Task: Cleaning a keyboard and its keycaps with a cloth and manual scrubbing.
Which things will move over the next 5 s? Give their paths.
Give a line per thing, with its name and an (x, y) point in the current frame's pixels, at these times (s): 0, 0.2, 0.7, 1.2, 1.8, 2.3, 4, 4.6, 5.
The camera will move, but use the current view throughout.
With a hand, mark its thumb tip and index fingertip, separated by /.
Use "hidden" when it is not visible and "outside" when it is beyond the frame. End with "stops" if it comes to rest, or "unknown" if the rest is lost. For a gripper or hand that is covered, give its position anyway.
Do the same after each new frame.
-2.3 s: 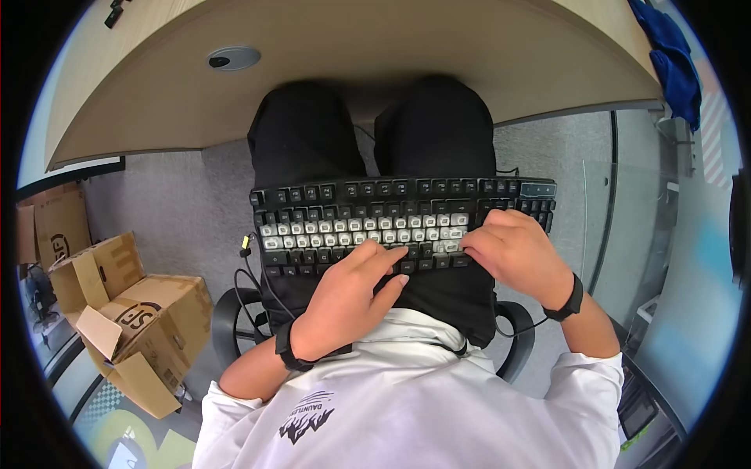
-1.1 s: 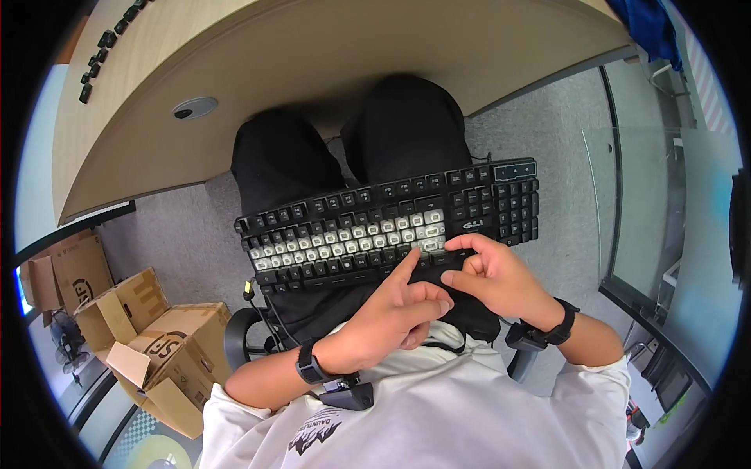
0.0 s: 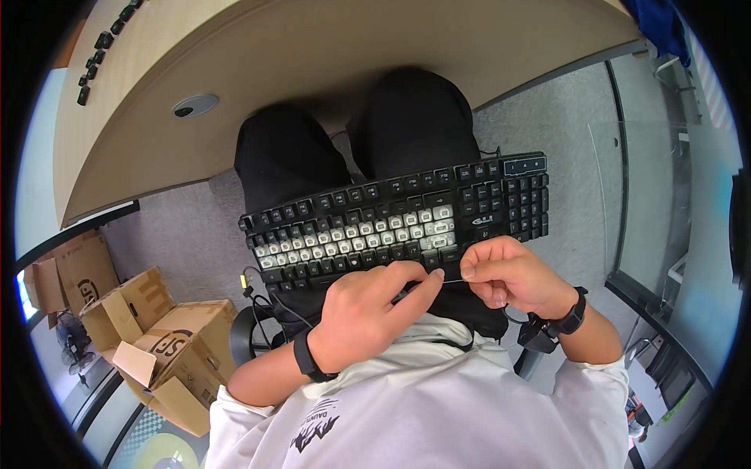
thin metal stabilizer wire: (453, 281) (447, 275) (444, 241) (443, 241) (443, 241) (441, 241) (442, 240) (444, 241) (439, 245)
left hand: (411, 297)/(430, 279) (413, 289)/(429, 271) (418, 250)/(424, 243) stops
right hand: (466, 272)/(469, 281) (464, 270)/(466, 280) (465, 241)/(464, 235) (465, 242)/(466, 238) (467, 241)/(466, 238) (466, 242)/(464, 237) (465, 241)/(466, 238) (468, 241)/(466, 233) (428, 343)/(420, 318)

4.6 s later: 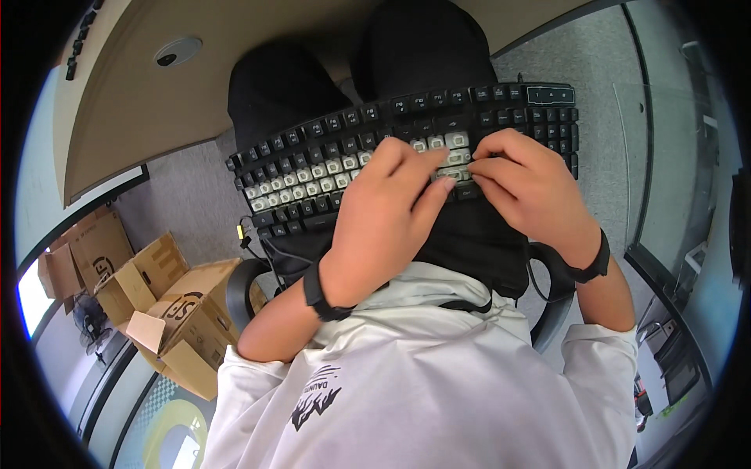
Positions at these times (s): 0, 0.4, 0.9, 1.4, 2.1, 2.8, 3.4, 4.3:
long black keycap: hidden hidden (447, 249) (463, 221) (465, 233) (445, 247) (459, 196) (452, 179)
left hand: (437, 185)/(441, 155) (451, 369)/(462, 212) (409, 231)/(431, 227) (442, 234)/(449, 207) (436, 242)/(448, 208) (447, 256)/(458, 209) (439, 218)/(442, 193) (435, 198)/(439, 181)
right hand: (486, 178)/(483, 168) (436, 298)/(426, 265) (462, 258)/(465, 229) (478, 231)/(485, 215) (481, 249)/(492, 217) (477, 259)/(472, 253) (487, 218)/(483, 202) (477, 196)/(476, 183)

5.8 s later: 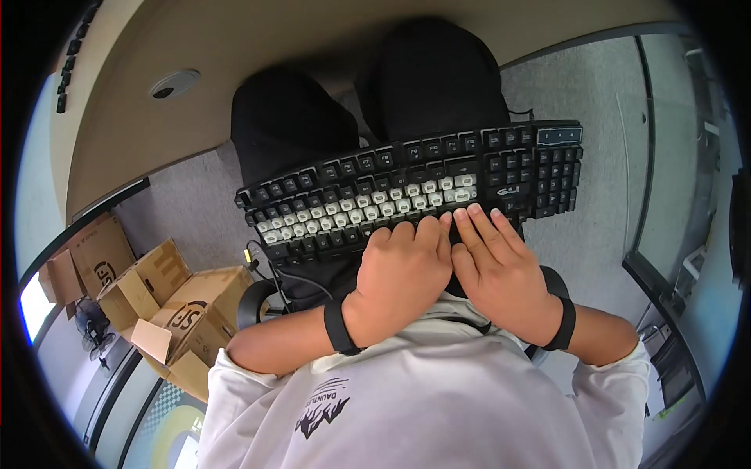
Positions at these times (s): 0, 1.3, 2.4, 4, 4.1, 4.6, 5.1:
black keyboard: (413, 191) (393, 200) (409, 192) (419, 183) (417, 182) (422, 183) (410, 180)
blue cleaning cloth: hidden hidden hidden hidden hidden (696, 174) (692, 254)
left hand: (431, 254)/(439, 218) (255, 239)/(247, 216) (287, 226)/(279, 192) (279, 227)/(273, 194) (280, 226)/(274, 193) (280, 225)/(274, 195) (272, 218)/(266, 191)
right hand: (462, 259)/(466, 249) (469, 257)/(481, 253) (462, 250)/(476, 252) unknown

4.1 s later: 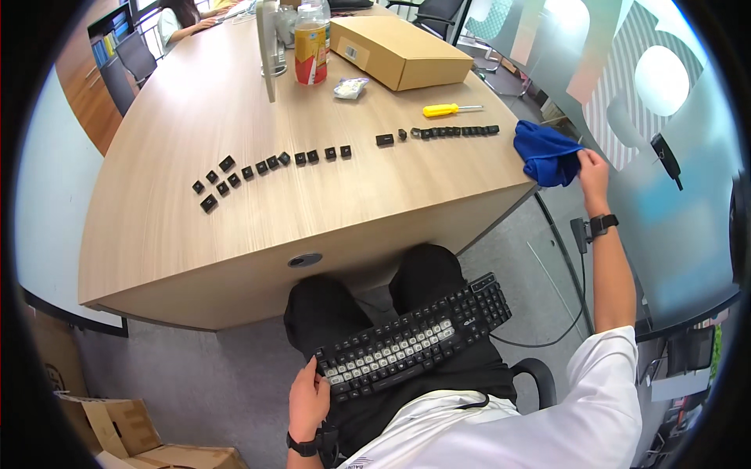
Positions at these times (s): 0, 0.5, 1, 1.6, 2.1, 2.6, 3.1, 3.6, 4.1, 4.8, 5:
blue cleaning cloth: (547, 154) (564, 248) (589, 282) (583, 228) (549, 294) (550, 320) (558, 281) (543, 281) (519, 319) (496, 334) (490, 339)
medium-wide black keycap: (385, 140) (385, 140) (385, 140) (385, 140) (385, 140) (359, 146) (447, 300) (473, 325) (508, 321) (468, 352) (461, 355)
left hand: (323, 380)/(315, 358) (322, 381)/(314, 360) (315, 376)/(308, 357) (317, 373)/(308, 358) (401, 184)/(395, 170) (352, 149)/(345, 140) (434, 312)/(438, 296) (467, 338)/(468, 321) (509, 331)/(502, 319) (460, 359)/(462, 351) (452, 361)/(454, 353)
right hand: (582, 150)/(577, 152) (595, 196)/(595, 210) (619, 281)/(623, 261) (573, 302)/(574, 290) (544, 282)/(540, 280) (561, 330)/(557, 319) (553, 273)/(546, 258) (527, 277)/(518, 267) (497, 327)/(497, 310) (454, 362)/(464, 346) (446, 366)/(457, 350)

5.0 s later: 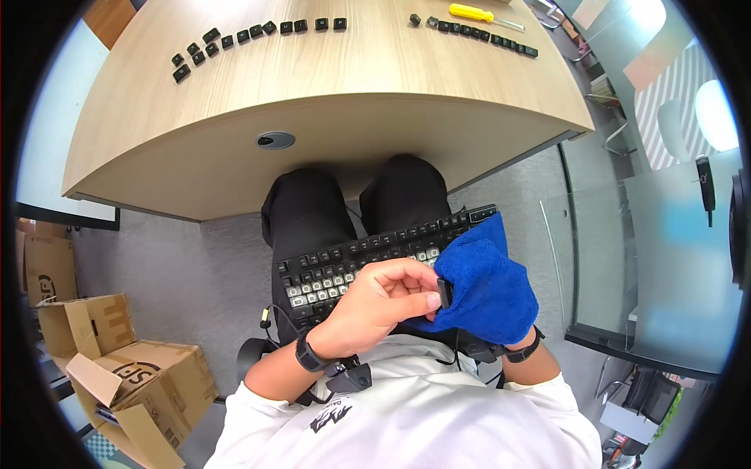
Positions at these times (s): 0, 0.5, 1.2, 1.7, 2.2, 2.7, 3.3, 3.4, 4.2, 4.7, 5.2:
blue cleaning cloth: (485, 285) (486, 292) (494, 295) (486, 282) (477, 281) (466, 278) (460, 272) stops
medium-wide black keycap: (445, 292) (451, 310) (456, 328) (446, 306) (441, 301) (424, 293) (295, 307) stops
left hand: (433, 296)/(437, 287) (441, 308)/(443, 301) (447, 325)/(459, 315) (445, 308)/(448, 301) (438, 305)/(438, 301) (419, 308)/(422, 286) (294, 316)/(290, 300) stops
right hand: (423, 301)/(442, 284) (433, 313)/(446, 280) (440, 330)/(448, 302) (448, 300)/(450, 286) (441, 300)/(436, 276) (431, 287)/(429, 268) (424, 282)/(445, 277) (414, 281)/(440, 278) (405, 290)/(433, 280) (413, 292)/(430, 283) (420, 290)/(436, 283)

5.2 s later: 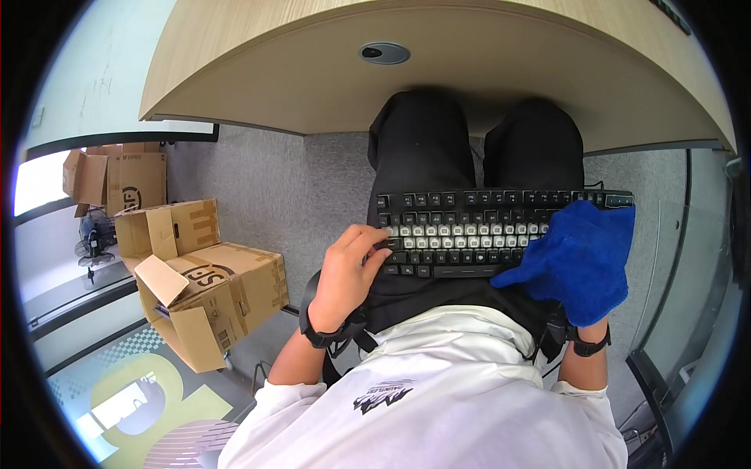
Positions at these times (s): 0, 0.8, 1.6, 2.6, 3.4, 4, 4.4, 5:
blue cleaning cloth: (580, 261) (580, 261) (578, 260) (578, 259) (578, 254) (601, 273) (593, 259) (592, 257)
left hand: (387, 254)/(387, 241) (387, 254)/(390, 242) (384, 254)/(392, 243) (382, 253)/(392, 240) (390, 265)/(394, 243) (403, 276)/(397, 247) (513, 13)/outside outside
right hand: (528, 268)/(549, 269) (524, 257)/(546, 261) (517, 271)/(532, 273) (528, 265)/(532, 257) (538, 260)/(536, 248) (537, 269)/(572, 266) (531, 263)/(551, 260) (544, 265)/(550, 250)

